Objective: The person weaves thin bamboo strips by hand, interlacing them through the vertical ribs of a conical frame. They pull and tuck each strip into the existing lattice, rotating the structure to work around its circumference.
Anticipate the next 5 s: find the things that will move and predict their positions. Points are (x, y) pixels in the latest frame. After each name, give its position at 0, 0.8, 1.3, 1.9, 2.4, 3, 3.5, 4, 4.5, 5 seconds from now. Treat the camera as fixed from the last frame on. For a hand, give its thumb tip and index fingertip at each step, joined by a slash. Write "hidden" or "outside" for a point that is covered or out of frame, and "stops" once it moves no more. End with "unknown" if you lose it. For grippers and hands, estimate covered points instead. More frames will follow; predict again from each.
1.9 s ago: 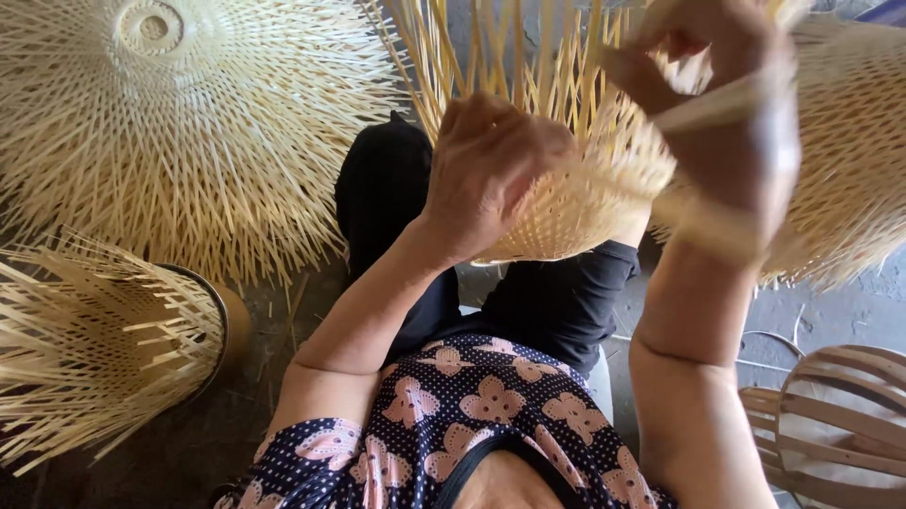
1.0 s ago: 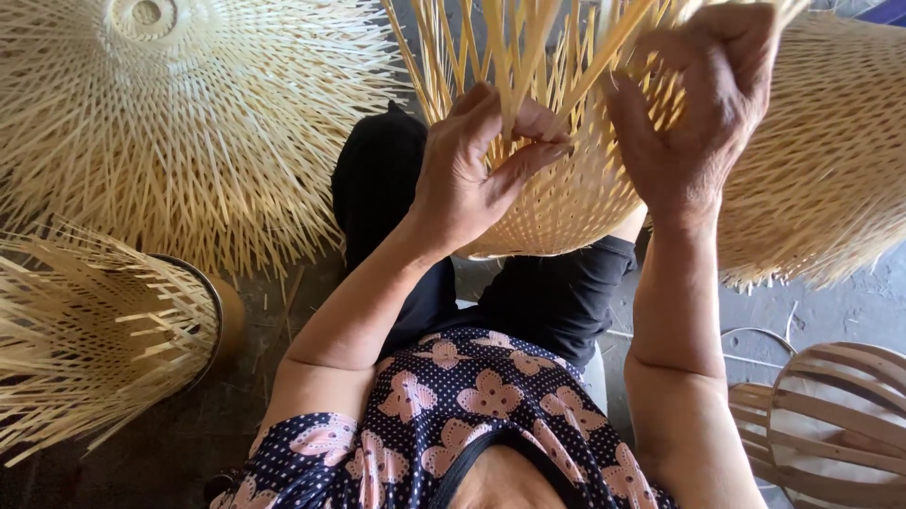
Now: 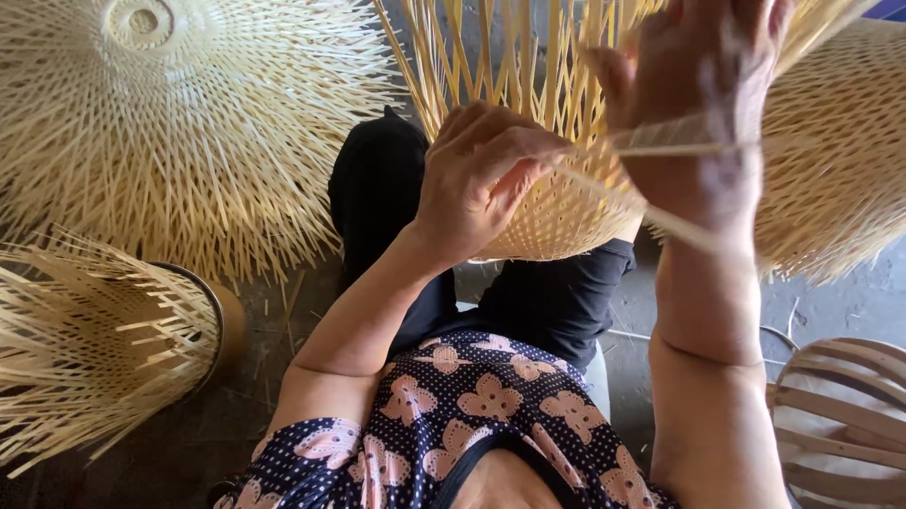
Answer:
left hand: (555, 156)/(558, 147) (561, 160)/(569, 156) (559, 154)/(545, 143) (562, 134)/(578, 105) (564, 152)/(568, 109) (564, 154)/(568, 145) (571, 155)/(569, 158) (568, 160)/(572, 152) (576, 156)/(556, 133) (572, 151)/(554, 145)
right hand: (593, 63)/(639, 44) (569, 114)/(628, 92) (600, 78)/(622, 65) (687, 7)/(706, 24) (659, 32)/(693, 44) (660, 63)/(669, 30) (624, 92)/(662, 97) (611, 101)/(633, 88) (600, 146)/(627, 121) (630, 66)/(645, 51)

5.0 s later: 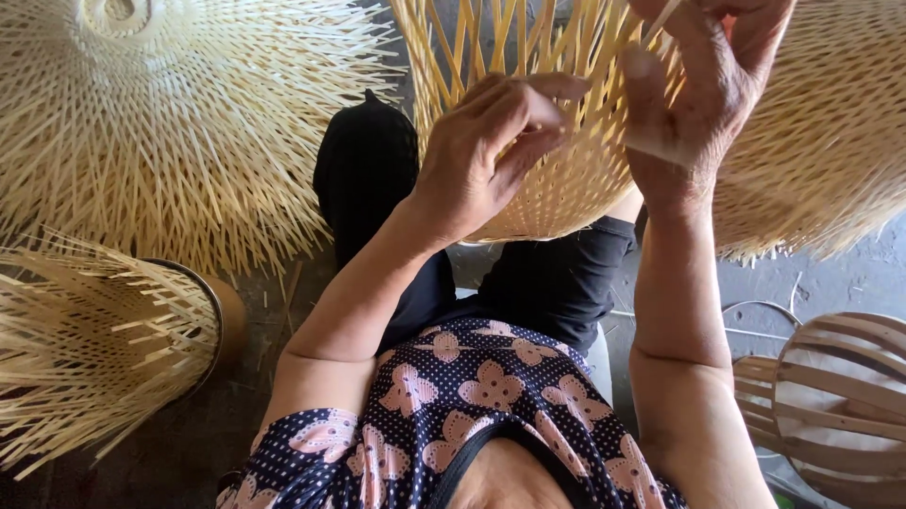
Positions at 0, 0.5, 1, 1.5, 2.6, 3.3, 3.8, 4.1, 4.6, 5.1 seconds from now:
partly woven bamboo basket: (544, 133) (545, 134) (553, 133) (566, 125) (547, 131) (548, 132) (547, 135) (543, 138) (533, 134) (536, 131)
left hand: (562, 136)/(544, 131) (566, 124)/(562, 104) (627, 74)/(628, 40) (597, 66)/(591, 51) (520, 105)/(517, 64) (564, 124)/(559, 105) (569, 134)/(562, 125) (568, 136)/(560, 131) (570, 126)/(559, 115) (510, 99)/(487, 58)
right hand: (619, 45)/(635, 28) (642, 41)/(664, 46) (672, 41)/(696, 46) (650, 47)/(664, 28) outside/(739, 58) outside/(728, 37) (714, 33)/outside (639, 37)/outside (604, 71)/(630, 40) (634, 55)/(645, 47)

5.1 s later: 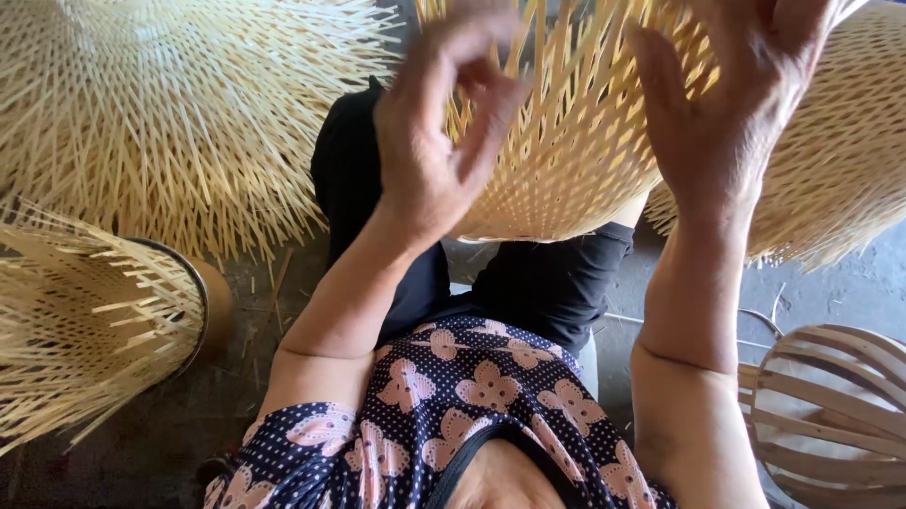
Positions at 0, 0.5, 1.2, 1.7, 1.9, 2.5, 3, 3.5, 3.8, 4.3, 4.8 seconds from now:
partly woven bamboo basket: (555, 124) (575, 124) (560, 132) (562, 130) (563, 125) (571, 123) (570, 123) (572, 125) (572, 127) (570, 126) (583, 132)
left hand: (532, 89)/(514, 43) (543, 102)/(530, 87) (569, 122)/(566, 79) (559, 168)/(568, 116) (579, 152)/(583, 99) (584, 155)/(579, 133) (587, 151)/(581, 133) (591, 141)/(589, 125) (597, 141)/(599, 127) (591, 123)/(579, 95) (571, 120)/(566, 116)
right hand: (659, 53)/(672, 45) (762, 1)/(758, 18) (688, 22)/(701, 36) (687, 28)/(693, 47) (680, 37)/(699, 58) (629, 86)/(670, 71) (578, 98)/(626, 61) (676, 82)/(691, 59) (616, 50)/(670, 26) (640, 85)/(672, 89) (595, 85)/(626, 85)

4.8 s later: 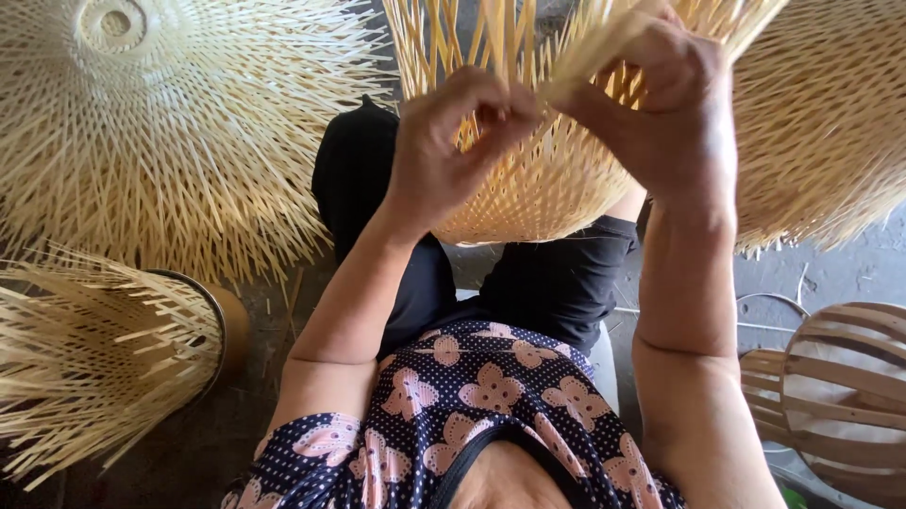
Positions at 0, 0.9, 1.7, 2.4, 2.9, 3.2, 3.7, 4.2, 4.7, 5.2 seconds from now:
partly woven bamboo basket: (549, 133) (527, 128) (521, 128) (518, 127) (502, 124) (499, 124) (505, 125) (513, 127) stops
left hand: (536, 123)/(531, 119) (502, 98)/(487, 50) (501, 120)/(490, 115) (487, 110)/(483, 112) (439, 79)/(420, 38) (463, 88)/(432, 50) (483, 106)/(469, 72) (495, 127)/(490, 132) (482, 106)/(467, 109) (481, 103)/(475, 79)
right hand: (554, 87)/(584, 84) (538, 85)/(552, 79) (551, 66)/(556, 57) (513, 73)/(538, 45) (509, 70)/(516, 14) (512, 70)/(515, 54) (516, 75)/(526, 67) (497, 77)/(516, 33) (491, 87)/(515, 57) (504, 71)/(521, 49)

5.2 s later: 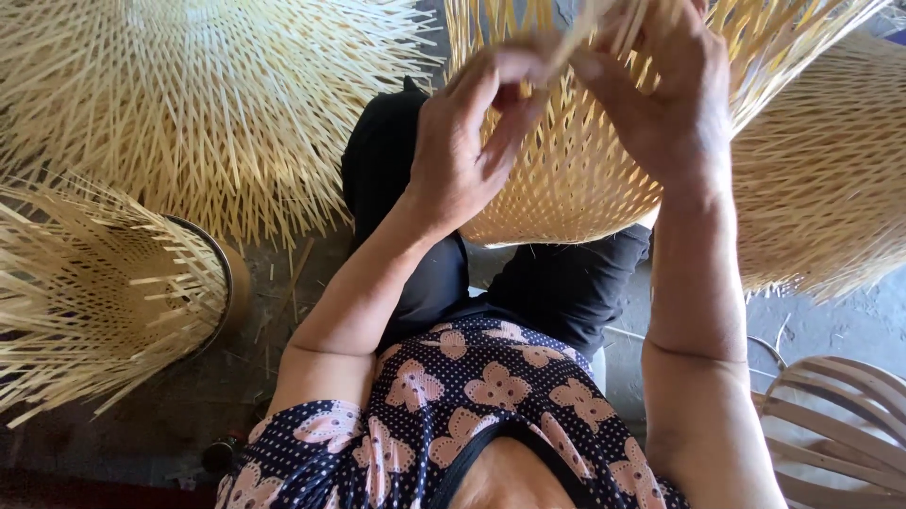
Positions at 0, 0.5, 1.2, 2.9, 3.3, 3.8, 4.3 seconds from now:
partly woven bamboo basket: (578, 127) (599, 127) (595, 136) (586, 136) (588, 138) (602, 132) (620, 127)
left hand: (546, 97)/(551, 70) (571, 87)/(576, 68) (566, 87)/(580, 83) (616, 87)/(632, 56) (605, 77)/(631, 53) (608, 74)/(627, 18) (625, 80)/(638, 41)
right hand: (578, 67)/(601, 48) (598, 72)/(628, 46) (613, 67)/(671, 100) (661, 99)/(742, 77) (706, 99)/(778, 81) (610, 170)/(676, 152) (590, 187)/(626, 172)

